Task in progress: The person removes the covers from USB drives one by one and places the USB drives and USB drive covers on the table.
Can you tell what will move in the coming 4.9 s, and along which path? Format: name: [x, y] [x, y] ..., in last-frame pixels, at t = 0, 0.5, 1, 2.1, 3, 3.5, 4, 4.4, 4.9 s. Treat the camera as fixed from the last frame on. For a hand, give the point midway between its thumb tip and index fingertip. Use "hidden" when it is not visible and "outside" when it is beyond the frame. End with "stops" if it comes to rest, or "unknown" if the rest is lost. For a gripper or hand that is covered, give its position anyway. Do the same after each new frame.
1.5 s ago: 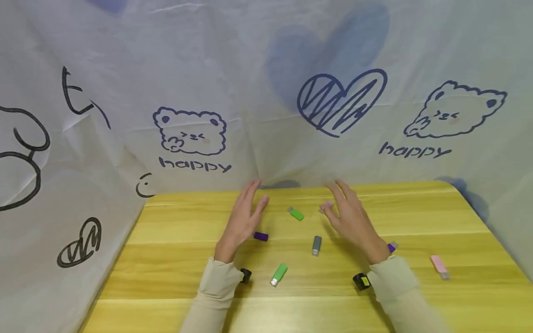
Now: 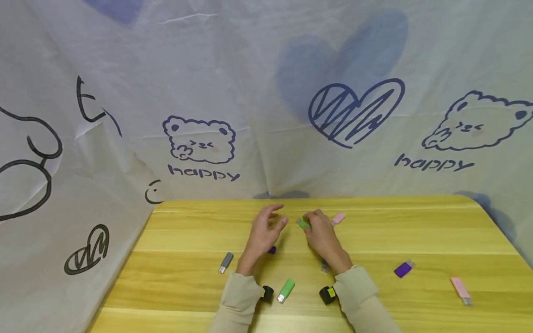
clear USB cover: [298, 221] [299, 223] [305, 212] [295, 213] [290, 219] [289, 219] [281, 215] [277, 215] [276, 215]

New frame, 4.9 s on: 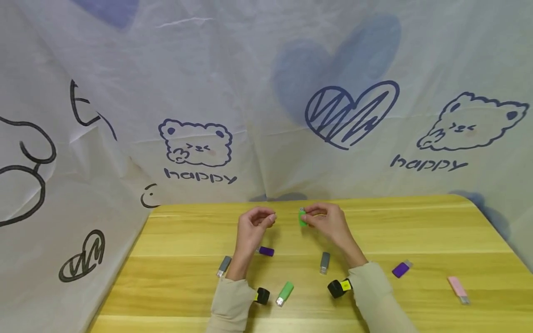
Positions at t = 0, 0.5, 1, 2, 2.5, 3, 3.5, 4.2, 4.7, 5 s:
clear USB cover: [274, 217] [277, 219] [278, 221] [280, 223] [286, 220] stops
left hand: [273, 211] [275, 213] [276, 215] [279, 218] [284, 213] [289, 216] [289, 213] [273, 215] stops
right hand: [299, 212] [295, 208] [297, 211] [313, 211] [330, 210] [334, 212] [334, 213] [328, 217] [326, 219] [328, 222]

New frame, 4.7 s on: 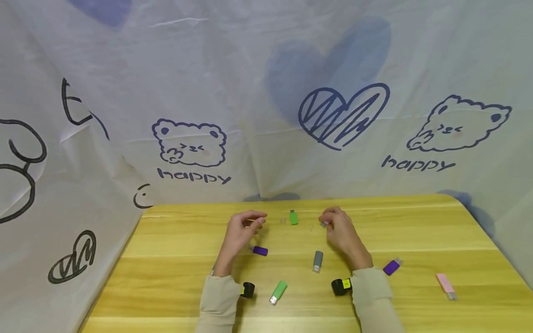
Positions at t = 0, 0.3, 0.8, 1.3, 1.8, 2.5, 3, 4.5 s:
pink USB drive: [326, 222] [328, 225] [331, 225] [332, 220] [319, 215] [299, 219] [293, 223] [291, 225]
clear USB cover: [323, 223] [325, 225] [327, 223] [327, 217] [314, 212] [294, 215] [288, 219] [285, 219]
left hand: [263, 215] [264, 215] [266, 217] [269, 217] [274, 217] [282, 214] stops
right hand: [320, 218] [321, 221] [324, 221] [323, 218] [313, 213] [294, 216] [287, 219] [286, 220]

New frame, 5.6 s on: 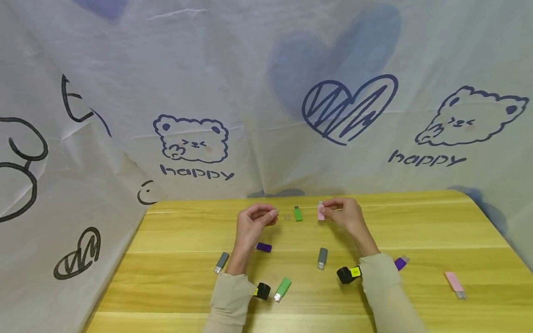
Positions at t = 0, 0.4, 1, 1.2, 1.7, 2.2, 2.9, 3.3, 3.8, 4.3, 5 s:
clear USB cover: [277, 214] [282, 217] [286, 220] [289, 221] [298, 226] [311, 215] [315, 216] stops
left hand: [274, 208] [278, 212] [283, 215] [285, 215] [295, 220] [308, 209] [313, 211] [312, 208] [302, 206] [290, 214] [286, 215]
right hand: [317, 205] [321, 205] [322, 206] [324, 204] [352, 199] [391, 218] [406, 221] [406, 222] [401, 232] [397, 249] [392, 254]

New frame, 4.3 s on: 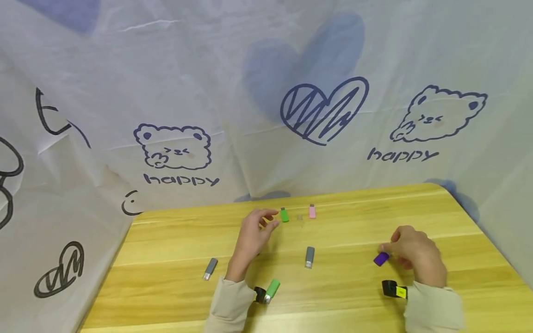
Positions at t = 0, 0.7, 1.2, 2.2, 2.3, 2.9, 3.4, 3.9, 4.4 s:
purple USB drive: [381, 258] [387, 261] [373, 249] [344, 224] [339, 224] [314, 229] [300, 232] stops
clear USB cover: hidden hidden hidden [340, 216] [335, 216] [308, 222] [293, 225] stops
left hand: [276, 215] [271, 216] [272, 216] [275, 215] [276, 216] [283, 217] [286, 217] stops

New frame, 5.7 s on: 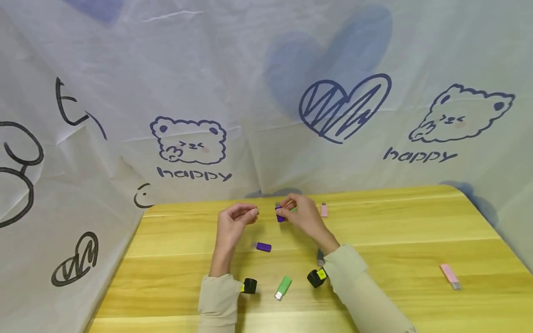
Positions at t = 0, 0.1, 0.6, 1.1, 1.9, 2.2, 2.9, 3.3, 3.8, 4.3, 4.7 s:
left hand: [256, 207] [254, 207] [252, 208] [251, 210] [254, 213] [258, 212] [259, 212] [257, 209] [258, 213] [265, 220] [277, 223]
right hand: [277, 208] [274, 206] [269, 208] [271, 206] [312, 214] [334, 221] [342, 225] [340, 226] [331, 233] [316, 241] [317, 244]

